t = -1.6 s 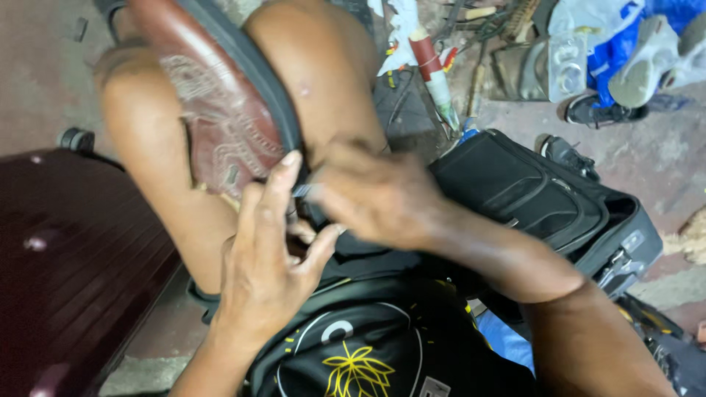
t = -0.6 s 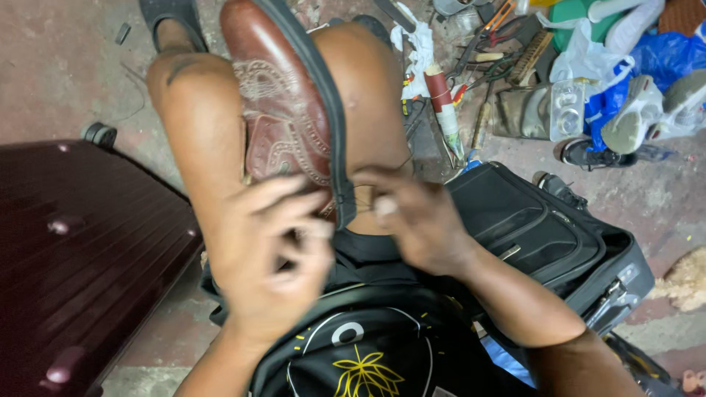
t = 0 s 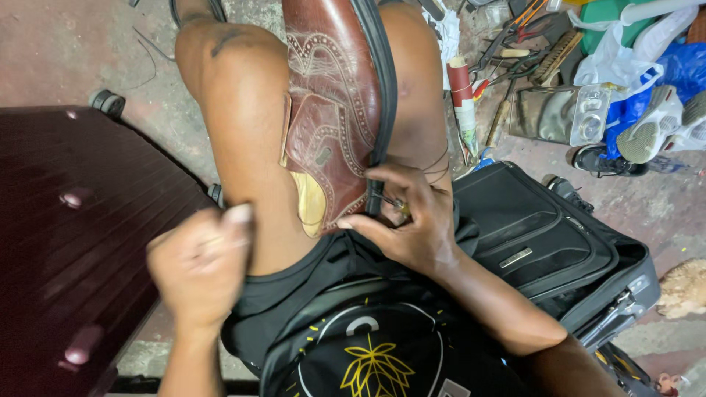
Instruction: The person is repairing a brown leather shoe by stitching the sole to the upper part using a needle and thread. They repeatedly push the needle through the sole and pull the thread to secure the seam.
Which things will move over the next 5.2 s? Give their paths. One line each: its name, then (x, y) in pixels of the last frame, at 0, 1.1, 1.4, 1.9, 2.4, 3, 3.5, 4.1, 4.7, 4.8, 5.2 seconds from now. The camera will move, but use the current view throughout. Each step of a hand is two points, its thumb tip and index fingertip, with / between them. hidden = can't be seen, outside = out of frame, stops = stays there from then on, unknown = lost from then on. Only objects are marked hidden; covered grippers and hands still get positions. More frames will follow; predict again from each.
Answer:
brown leather shoe: (336, 105) (350, 107) (346, 111) (342, 113) (335, 119) (333, 121) (333, 114) (334, 120) (330, 110) stops
stitching awl with brass-colored handle: (397, 205) (408, 200) (407, 202) (406, 199) (402, 201) (412, 199) (387, 202) (418, 209) (445, 215) (407, 201) (388, 189)
thin black thread: (303, 224) hidden hidden (299, 213) (310, 200) (312, 195) (232, 202) (242, 208) (252, 213) stops
left hand: (241, 211)/(212, 258) (292, 250)/(291, 223) (277, 247)/(272, 242) (279, 232)/(258, 233) (274, 220)/(272, 204) (299, 204)/(281, 229) (322, 210)/(308, 208) (312, 211)/(292, 220) (352, 205)/(339, 206) (353, 205)/(343, 200) (354, 204)/(347, 189)
right hand: (344, 224)/(378, 172) (354, 208)/(386, 166) (353, 209)/(385, 167) (352, 212)/(383, 169) (353, 219)/(380, 165) (371, 220)/(398, 169) (361, 197)/(372, 196) (379, 185)/(379, 191) (431, 206)/(420, 183) (415, 209)/(403, 185) (410, 208)/(391, 180)

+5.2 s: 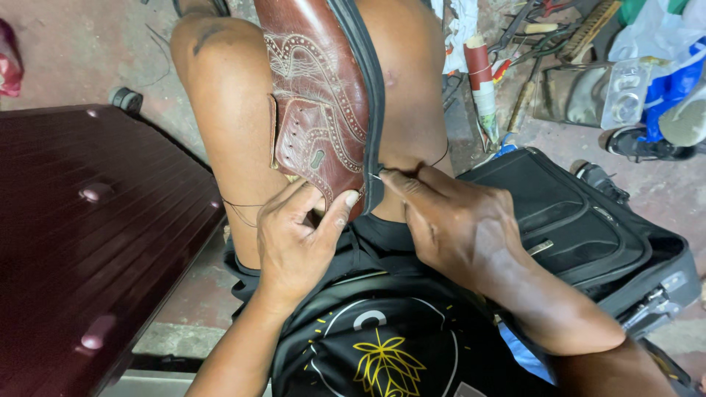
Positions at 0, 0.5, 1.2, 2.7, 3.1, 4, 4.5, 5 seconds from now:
brown leather shoe: (325, 99) (325, 99) (323, 103) (329, 112) (346, 113) (334, 132) (333, 142) (327, 165)
stitching awl with brass-colored handle: (386, 181) (375, 171) (384, 176) (380, 175) (431, 169) hidden hidden hidden
thin black thread: (243, 205) (236, 206) (242, 203) hidden (280, 211) hidden hidden hidden
left hand: (351, 196)/(344, 181) (347, 193)/(327, 202) (342, 196)/(338, 190) (268, 213)/(275, 211) (246, 232)/(232, 209) (429, 105)/(427, 94) (443, 109)/(439, 102) (420, 109)/(416, 105)
right hand: (410, 200)/(389, 171) (399, 187)/(383, 169) (405, 179)/(386, 170) (383, 182)/(386, 170) (408, 177)/(407, 166) (396, 210)/(386, 188) (397, 210)/(378, 192) (400, 220)/(383, 197)

